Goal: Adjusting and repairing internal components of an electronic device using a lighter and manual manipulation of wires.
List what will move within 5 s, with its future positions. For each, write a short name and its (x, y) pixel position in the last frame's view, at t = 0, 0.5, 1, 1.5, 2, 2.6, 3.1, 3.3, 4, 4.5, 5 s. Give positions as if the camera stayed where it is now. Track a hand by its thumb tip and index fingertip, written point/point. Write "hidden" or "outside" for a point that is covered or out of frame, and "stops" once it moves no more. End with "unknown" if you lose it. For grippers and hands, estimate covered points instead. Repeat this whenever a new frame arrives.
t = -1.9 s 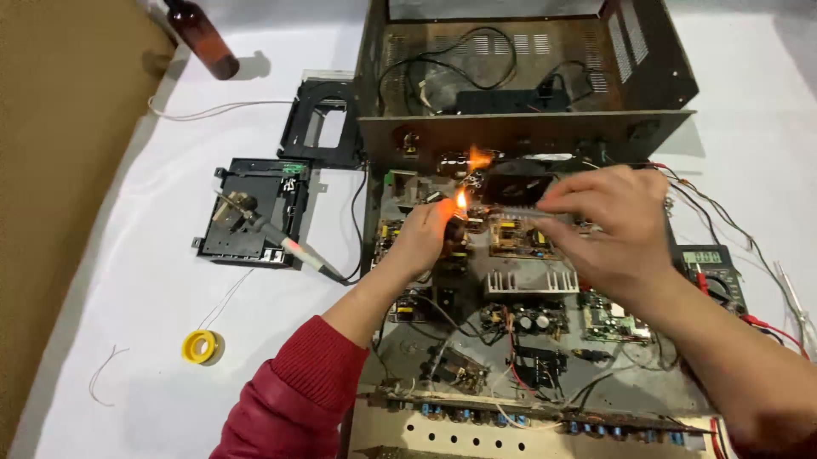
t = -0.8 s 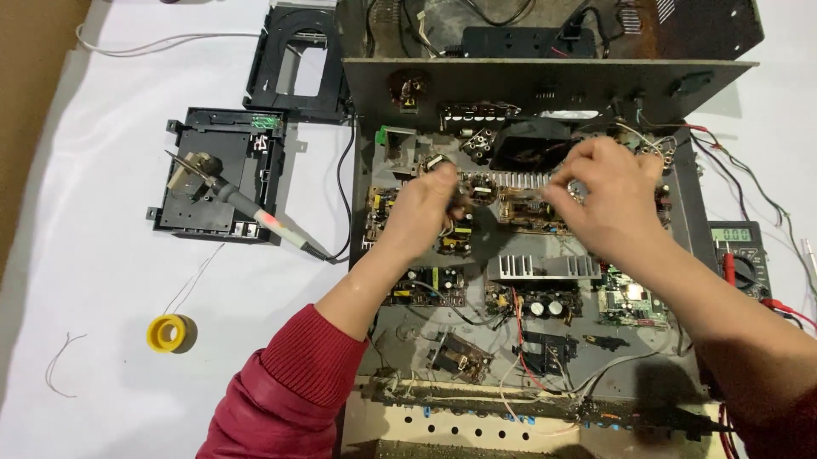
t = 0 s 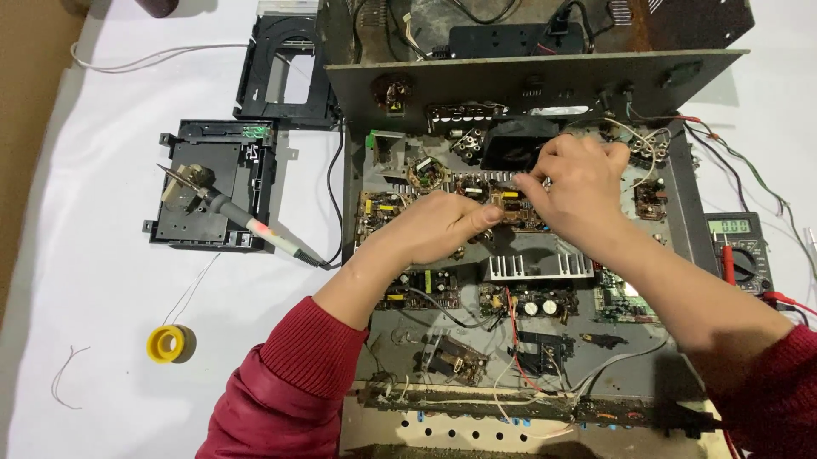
left hand: (500, 204)/(477, 240) (514, 211)/(478, 243) (498, 197)/(459, 232) (497, 199)/(457, 233) (497, 200)/(458, 234) (496, 199)/(458, 233) (497, 199)/(458, 233) (496, 198)/(459, 234) (498, 199)/(462, 235) (498, 201)/(464, 235) (493, 190)/(473, 233)
right hand: (516, 175)/(538, 185) (515, 173)/(536, 182) (517, 173)/(538, 184) (517, 171)/(539, 180) (512, 173)/(530, 177) (515, 177)/(520, 170) (514, 172)/(515, 180) (516, 173)/(514, 182) (526, 176)/(522, 186) (515, 180)/(521, 178) (519, 173)/(539, 177)

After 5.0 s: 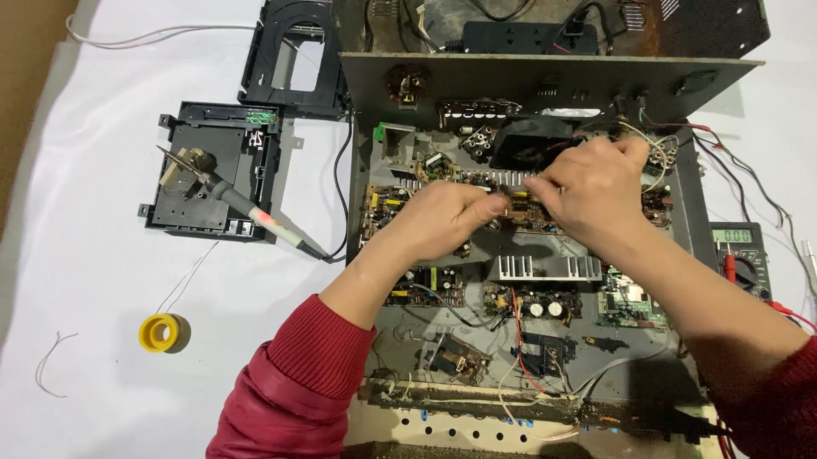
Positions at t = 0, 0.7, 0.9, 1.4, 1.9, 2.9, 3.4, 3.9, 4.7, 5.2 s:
blue disposable lighter: hidden (449, 201) (445, 202) (446, 201) (447, 202) (442, 182) (443, 181) (443, 182) (443, 183) (400, 203)
translucent hot glue stick: (518, 190) (509, 182) (508, 174) (506, 172) (502, 176) (525, 221) (524, 220) (523, 221) (530, 214) (561, 198)
left hand: (506, 191)/(480, 233) (443, 166)/(432, 201) (454, 157)/(427, 198) (438, 171)/(453, 196) (436, 172)/(453, 196) (426, 145)/(450, 159) (426, 144)/(452, 159) (428, 145)/(453, 161) (429, 146)/(457, 169) (398, 183)/(402, 219)
right hand: (526, 175)/(546, 180) (526, 173)/(531, 184) (526, 167)/(533, 181) (521, 159)/(523, 173) (514, 168)/(519, 175) (532, 212)/(544, 217) (532, 213)/(542, 217) (530, 212)/(541, 217) (539, 201)/(545, 209) (585, 195)/(584, 198)

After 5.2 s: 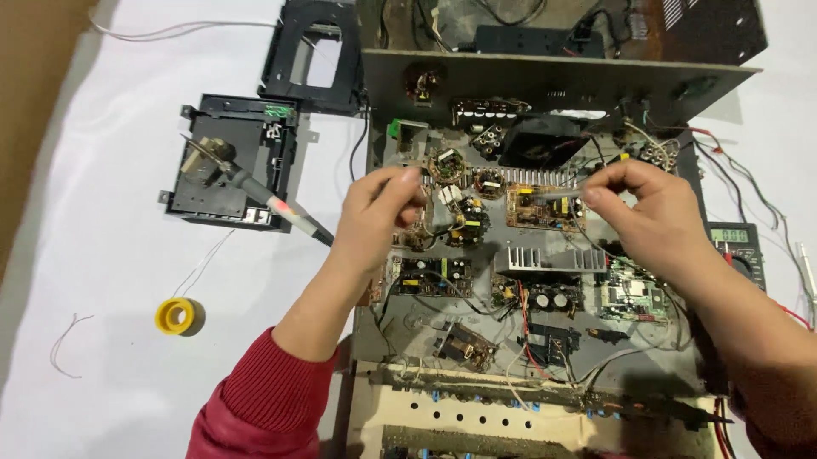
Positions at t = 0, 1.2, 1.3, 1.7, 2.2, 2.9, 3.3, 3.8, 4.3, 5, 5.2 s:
blue disposable lighter: (415, 191) (424, 230) (428, 226) (437, 221) (437, 212) hidden hidden hidden hidden hidden (450, 237)
translucent hot glue stick: (566, 194) (486, 213) (485, 206) (487, 195) (499, 189) (501, 203) (498, 203) (497, 202) (496, 202) (495, 200) (508, 200)
left hand: (414, 172)/(416, 207) (426, 188)/(435, 241) (424, 188)/(440, 234) (436, 188)/(454, 223) (432, 166)/(452, 220) (503, 272)/(471, 211) (507, 274)/(472, 212) (505, 274)/(473, 212) (502, 273)/(473, 210) (502, 276)/(472, 212) (496, 264)/(464, 223)
right hand: (589, 190)/(587, 193) (512, 193)/(517, 209) (511, 186)/(516, 205) (513, 177)/(517, 196) (528, 167)/(527, 188) (509, 192)/(520, 200) (507, 192)/(520, 201) (504, 192)/(519, 199) (502, 190)/(518, 197) (502, 190)/(518, 195) (512, 187)/(532, 192)

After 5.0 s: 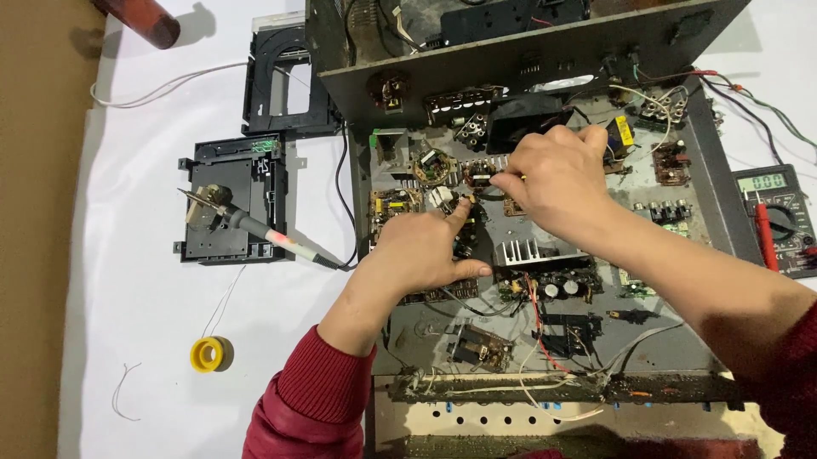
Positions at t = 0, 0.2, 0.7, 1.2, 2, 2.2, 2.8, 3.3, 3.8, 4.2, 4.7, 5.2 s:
blue disposable lighter: hidden (444, 240) (435, 216) (430, 218) (422, 217) (403, 203) (450, 222) (449, 222) (447, 221) (239, 210) (64, 286) (272, 434)
translucent hot glue stick: (492, 190) (503, 190) (482, 201) (465, 197) (462, 200) (482, 215) (485, 239) (485, 240) (485, 238) (488, 217) (606, 235) (391, 299)
left hand: (500, 274)/(465, 210) (491, 263)/(460, 222) (440, 188)/(419, 228) (421, 186)/(405, 217) (406, 170)/(423, 182) (434, 200)/(427, 195) (438, 236)/(454, 213) (437, 236)/(453, 213) (441, 234)/(455, 215) (271, 194)/(276, 179) (83, 290)/(67, 277) (287, 434)/(277, 413)
right hand: (496, 179)/(515, 180) (504, 175)/(526, 176) (494, 195)/(518, 200) (478, 184)/(504, 195) (476, 188)/(499, 194) (489, 204)/(506, 208) (487, 226)/(510, 228) (488, 227)/(509, 232) (487, 224)/(506, 228) (502, 209)/(498, 201) (627, 251)/(625, 224) (396, 278)/(423, 312)

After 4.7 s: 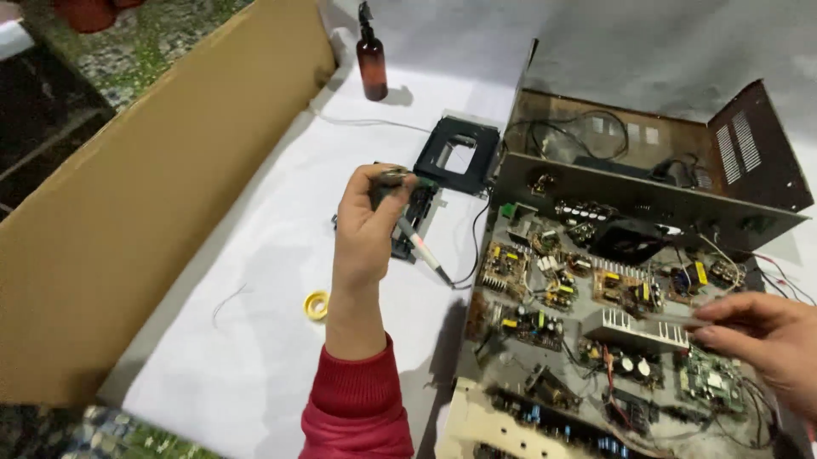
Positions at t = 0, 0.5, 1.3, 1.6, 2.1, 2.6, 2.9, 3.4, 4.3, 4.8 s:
blue disposable lighter: (394, 180) (358, 386) (386, 352) (377, 262) (381, 248) (383, 251) (382, 243) (379, 244) (385, 298) (422, 326)
translucent hot glue stick: (683, 320) (512, 302) (413, 322) (389, 248) (394, 237) (396, 239) (396, 233) (394, 234) (394, 249) (394, 249)
left hand: (402, 186)/(400, 176) (376, 381)/(372, 363) (423, 331)/(414, 329) (391, 267)/(388, 265) (394, 259)/(374, 244) (387, 261)/(383, 263) (384, 257)/(382, 258) (386, 252)/(382, 256) (384, 306)/(388, 282) (424, 326)/(420, 317)
right hand: (699, 335)/(701, 315) (527, 286)/(531, 322) (439, 347)/(434, 338) outside outside outside outside outside outside outside

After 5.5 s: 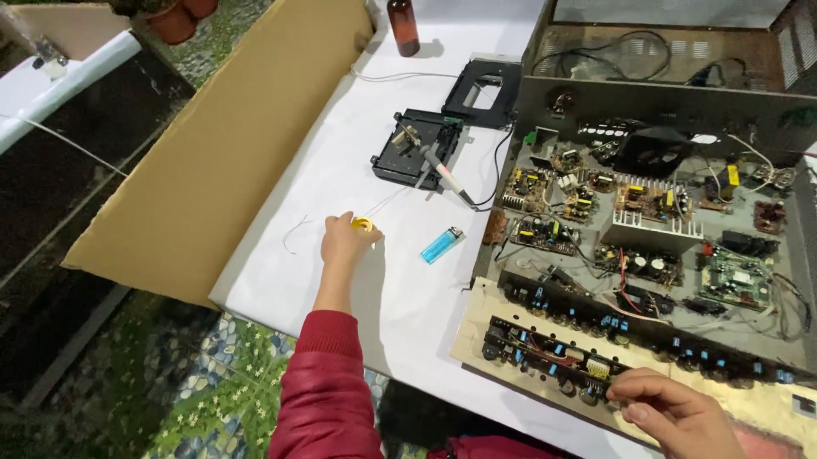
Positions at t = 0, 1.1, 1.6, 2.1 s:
left hand: (379, 233)/(348, 216) (398, 321)/(411, 307) outside outside
right hand: (629, 407)/(615, 393) outside outside outside

